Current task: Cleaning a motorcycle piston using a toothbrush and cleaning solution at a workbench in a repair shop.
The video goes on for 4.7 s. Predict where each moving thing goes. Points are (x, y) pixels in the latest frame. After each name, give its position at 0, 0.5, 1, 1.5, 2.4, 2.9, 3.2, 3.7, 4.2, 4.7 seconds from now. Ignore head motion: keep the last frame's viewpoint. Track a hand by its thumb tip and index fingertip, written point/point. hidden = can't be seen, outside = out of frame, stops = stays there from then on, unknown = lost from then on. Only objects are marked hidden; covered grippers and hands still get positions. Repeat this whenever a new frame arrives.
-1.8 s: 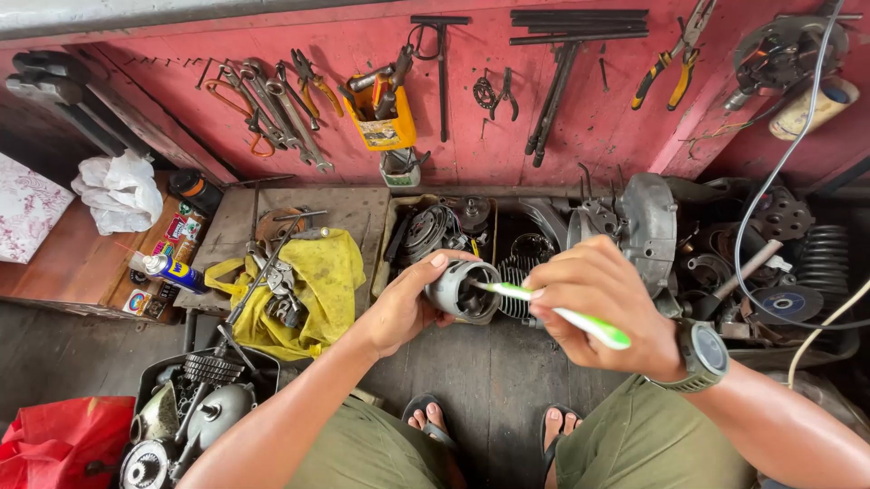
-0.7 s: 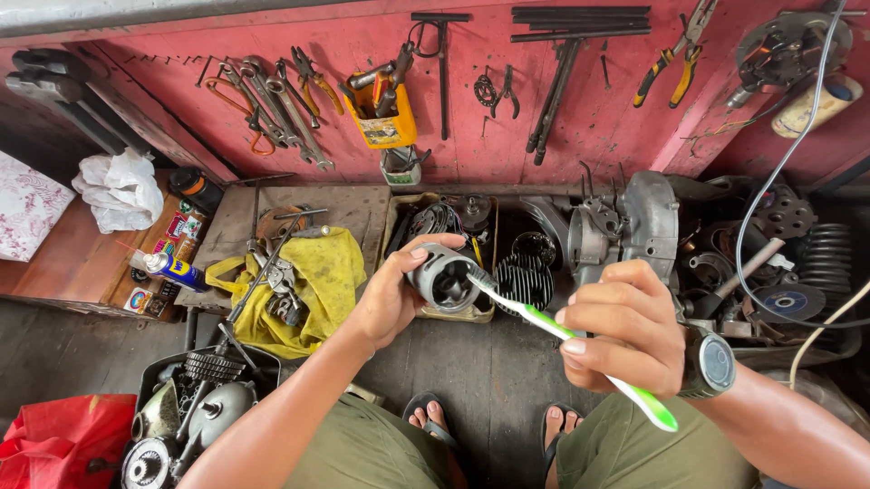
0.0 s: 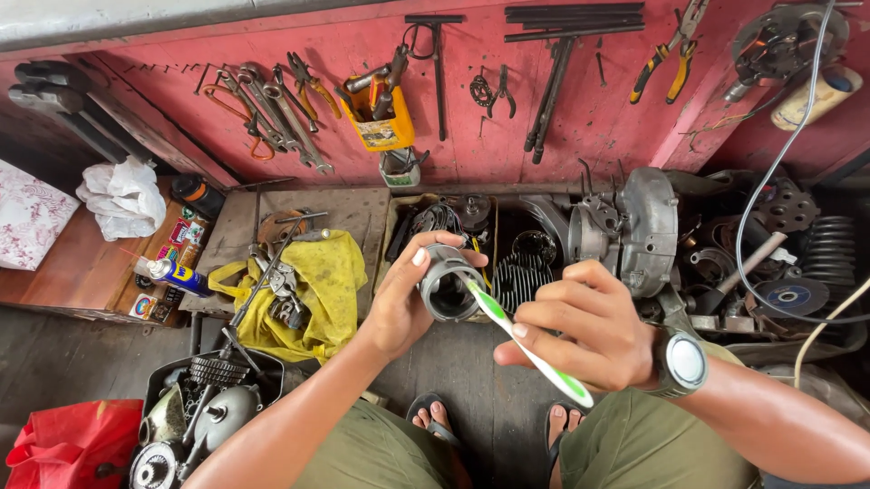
gray metal piston: (447, 283) (436, 278) (433, 280) (443, 278) (439, 275) (426, 269) (438, 278) (416, 265) (408, 264) (414, 268)
green and white toothbrush: (523, 337) (499, 351) (510, 356) (497, 335) (513, 326) (555, 318) (512, 316) (515, 323) (525, 334) (522, 361)
left hand: (422, 262)/(460, 243) (413, 262)/(435, 236) (405, 244)/(428, 240) (412, 249)/(432, 235) (413, 250)/(426, 234) (408, 250)/(417, 230) (420, 259)/(437, 230) (395, 245)/(407, 213) stops
right hand: (500, 340)/(513, 334) (481, 377)/(506, 357) (498, 384)/(519, 360) (488, 340)/(488, 333) (513, 329)/(503, 326) (567, 326)/(555, 315) (507, 320)/(489, 308) (515, 340)/(504, 321) (530, 349)/(536, 335) (525, 375)/(520, 365)

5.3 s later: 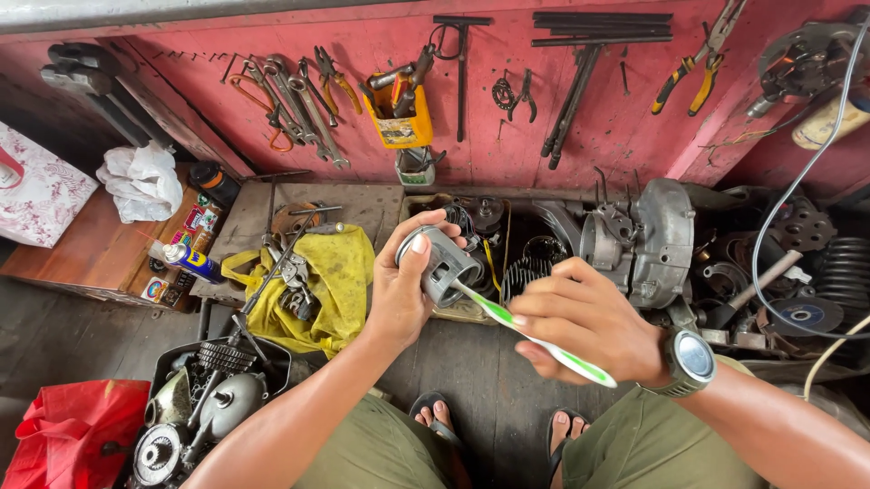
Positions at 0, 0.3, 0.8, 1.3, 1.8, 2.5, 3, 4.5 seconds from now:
gray metal piston: (442, 266) (437, 262) (458, 273) (457, 272) (469, 265) (450, 259) (451, 263) (425, 248)
green and white toothbrush: (525, 329) (554, 328) (519, 327) (529, 334) (541, 333) (513, 339) stops
left hand: (423, 240)/(440, 216) (417, 235)/(437, 213) (424, 235)/(464, 222) (429, 236)/(463, 225) (439, 241)/(463, 224) (414, 229)/(437, 218) (413, 231)/(445, 216) (399, 235)/(402, 214)
right hand: (524, 343)/(515, 328) (562, 347)/(548, 332) (509, 346)/(502, 318) (521, 363)/(532, 332) (541, 347)/(524, 323) (516, 354)/(504, 341) (507, 349)/(492, 336) (508, 348)/(496, 339)

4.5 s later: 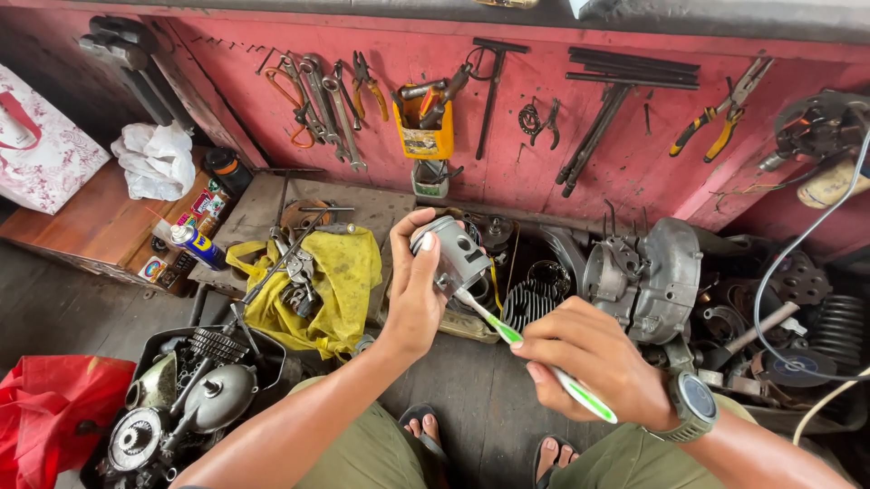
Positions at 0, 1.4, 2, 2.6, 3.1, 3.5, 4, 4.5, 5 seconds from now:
gray metal piston: (453, 255) (456, 258) (462, 256) (458, 264) (473, 271) (469, 267) (493, 287) (494, 279) (502, 284)
green and white toothbrush: (530, 353) (566, 315) (570, 314) (571, 321) (568, 308) (580, 309) (595, 315) (593, 313) (588, 325)
left hand: (430, 240)/(433, 220) (451, 243)/(450, 226) (445, 233)/(461, 219) (432, 226)/(462, 242) (455, 233)/(481, 240) (452, 249)/(472, 233) (480, 281)/(501, 254) (468, 252)/(497, 253) (475, 260)/(490, 286)
right hand: (530, 361)/(519, 351) (575, 325)/(549, 313) (579, 322)/(550, 315) (579, 331)/(550, 323) (571, 317)/(546, 304) (582, 315)/(564, 306) (591, 315)/(574, 293) (588, 313)/(572, 282) (579, 325)/(555, 309)

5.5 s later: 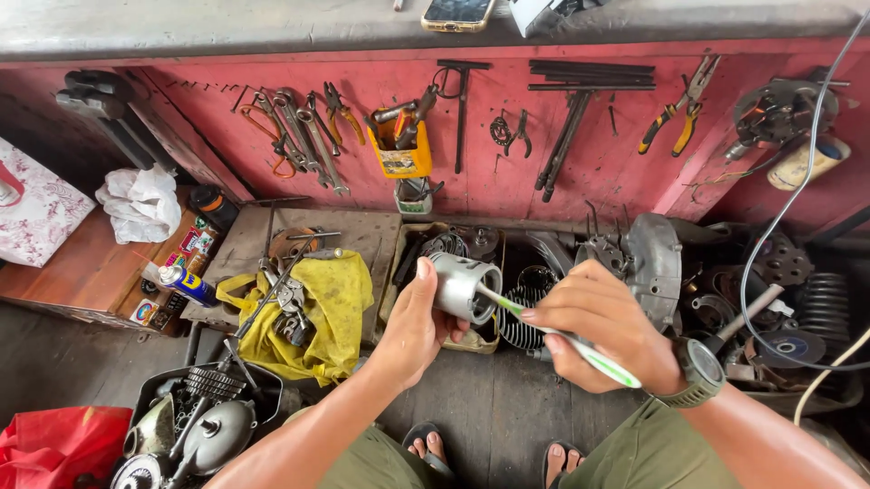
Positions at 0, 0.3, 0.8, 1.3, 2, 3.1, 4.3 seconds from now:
gray metal piston: (464, 287) (450, 275) (476, 293) (483, 301) (470, 298) (467, 312) (479, 303)
green and white toothbrush: (549, 326) (591, 313) (558, 321) (576, 308) (584, 310) (584, 343) (635, 279)
left hand: (423, 258)/(468, 296) (410, 249)/(458, 287) (436, 264)/(485, 310) (444, 264)/(494, 323) (424, 251)/(485, 311) (433, 259)/(471, 304) (453, 267)/(491, 319)
right hand: (548, 336)/(528, 325) (599, 319)/(576, 310) (540, 323)/(538, 310) (558, 312)/(562, 296) (576, 312)/(574, 301) (589, 351)/(596, 337) (641, 284)/(653, 278)

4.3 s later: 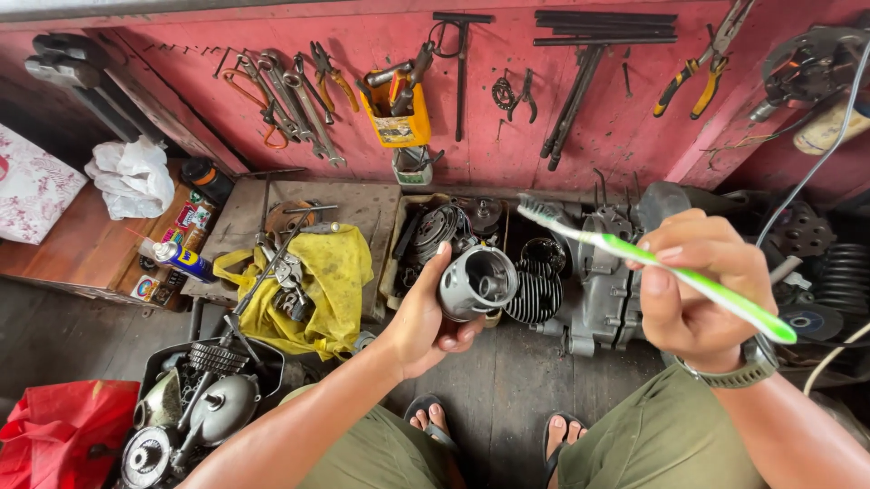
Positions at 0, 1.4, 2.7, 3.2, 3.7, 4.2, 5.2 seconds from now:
gray metal piston: (477, 283) (490, 306) (476, 295) (475, 292) (472, 296) (470, 295) (461, 295)
green and white toothbrush: (648, 259) (583, 282) (623, 282) (612, 295) (612, 299) (597, 322) (580, 337)
left hand: (449, 245)/(490, 300) (475, 271)/(503, 318) (462, 259)/(486, 277) (455, 244)/(494, 280) (454, 245)/(496, 281) (449, 244)/(492, 280) (440, 249)/(472, 276)
right hand: (655, 266)/(669, 259) (567, 292)/(564, 278) (608, 281)/(607, 276) (592, 292)/(595, 287) (593, 293)/(594, 292) (581, 322)/(578, 320) (568, 344)/(567, 333)

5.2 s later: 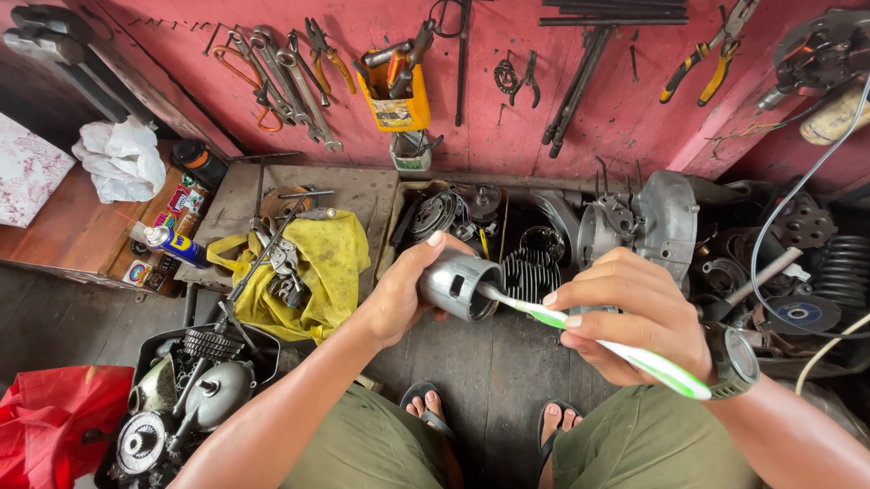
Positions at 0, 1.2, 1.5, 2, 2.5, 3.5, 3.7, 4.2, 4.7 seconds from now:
gray metal piston: (461, 284) (454, 295) (454, 292) (446, 285) (440, 281) (428, 274) (423, 278) (426, 273) (429, 266)
green and white toothbrush: (585, 329) (580, 351) (575, 360) (583, 349) (584, 334) (555, 349) (549, 355) stops
left hand: (440, 236)/(472, 265) (445, 249)/(468, 278) (449, 257)/(472, 274) (435, 261)/(466, 266) (426, 271)/(458, 257) (405, 265)/(443, 238) (407, 254)/(437, 243) (410, 248)/(435, 233) (408, 244)/(442, 214)
right hand: (573, 336)/(571, 325) (565, 351)/(565, 343) (559, 363)/(561, 351) (564, 347)/(573, 336) (570, 339)/(580, 327) (546, 358)/(557, 346) (536, 364)/(552, 353) (529, 371)/(542, 357) (528, 365)/(545, 353)

